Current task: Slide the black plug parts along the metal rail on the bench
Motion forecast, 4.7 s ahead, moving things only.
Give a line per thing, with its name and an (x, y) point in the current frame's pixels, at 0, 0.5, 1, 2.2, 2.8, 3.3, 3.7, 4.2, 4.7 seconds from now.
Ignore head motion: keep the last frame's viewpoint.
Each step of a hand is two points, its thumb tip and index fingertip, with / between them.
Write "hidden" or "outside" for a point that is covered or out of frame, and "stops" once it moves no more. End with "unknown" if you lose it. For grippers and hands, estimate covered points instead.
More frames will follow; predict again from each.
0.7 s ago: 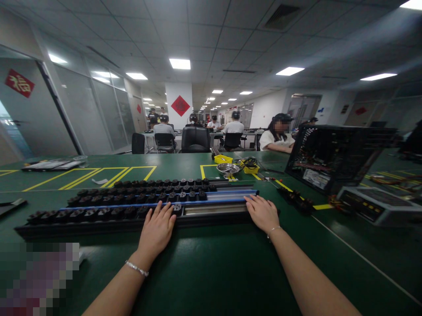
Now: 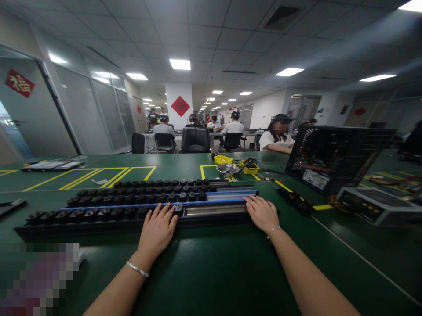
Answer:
black plug part with metal pins: (178, 209) (179, 209) (180, 209) (184, 209) (185, 210) stops
left hand: (176, 218)/(175, 208) (177, 220)/(176, 211) (179, 220)/(177, 210) (180, 222)/(180, 211) stops

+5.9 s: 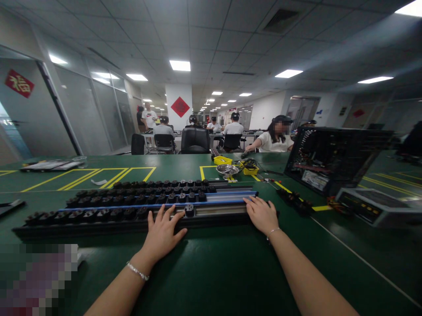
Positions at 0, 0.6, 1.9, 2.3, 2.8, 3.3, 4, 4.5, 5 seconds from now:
black plug part with metal pins: (189, 211) (191, 211) (195, 211) (196, 210) (197, 211) (200, 210) (203, 210) stops
right hand: (249, 204)/(243, 200) (240, 206)/(235, 201) (205, 229)/(199, 215) (206, 229)/(200, 214) (209, 229)/(202, 214) (210, 229)/(204, 214) (211, 227)/(206, 215) stops

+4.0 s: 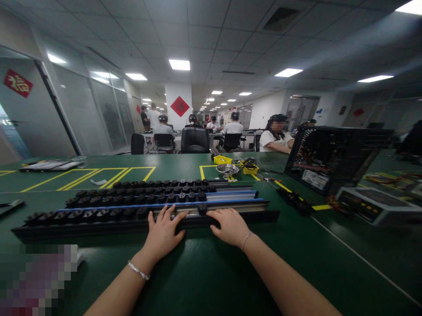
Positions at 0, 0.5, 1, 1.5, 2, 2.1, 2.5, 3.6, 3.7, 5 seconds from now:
black plug part with metal pins: (202, 210) (203, 210) (204, 210) (206, 210) (207, 209) (208, 209) (208, 210) (211, 210) (211, 210) (215, 209)
right hand: (211, 227)/(206, 214) (212, 225)/(207, 214) (214, 225)/(208, 214) (215, 224)/(209, 214) (216, 224)/(210, 215) (217, 223)/(211, 214) (217, 222)/(211, 215) (219, 221)/(214, 215) (219, 221)/(214, 215) (222, 220)/(218, 217)

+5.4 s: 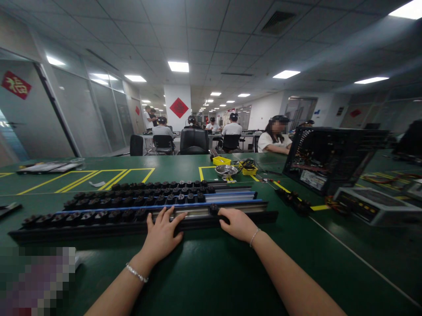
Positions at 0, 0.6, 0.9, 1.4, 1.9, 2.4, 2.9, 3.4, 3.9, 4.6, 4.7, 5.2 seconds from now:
black plug part with metal pins: (214, 211) (217, 209) (218, 210) (219, 209) (220, 209) (221, 210) (221, 210) (223, 209) stops
right hand: (222, 221)/(217, 218) (213, 212)/(214, 204) (212, 211)/(214, 205) (214, 211)/(215, 205) (216, 211)/(217, 204) (218, 211)/(218, 207) (219, 211)/(218, 207) (220, 210)/(221, 206) (221, 210)/(222, 206) stops

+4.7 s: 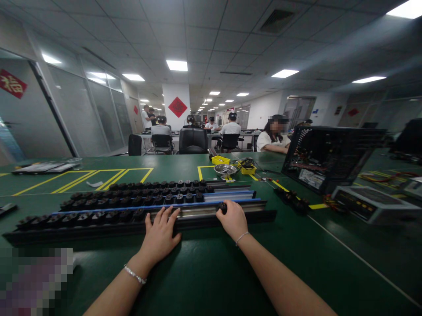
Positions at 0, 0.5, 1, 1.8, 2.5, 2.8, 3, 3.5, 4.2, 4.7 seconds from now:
right hand: (222, 209)/(221, 207) (222, 209)/(222, 208) (223, 209)/(223, 207) (224, 209)/(225, 208) (222, 208)/(222, 203) (223, 208)/(224, 204) (223, 208)/(224, 205) (225, 208)/(227, 209) (228, 208)/(228, 205) (230, 208)/(229, 201)

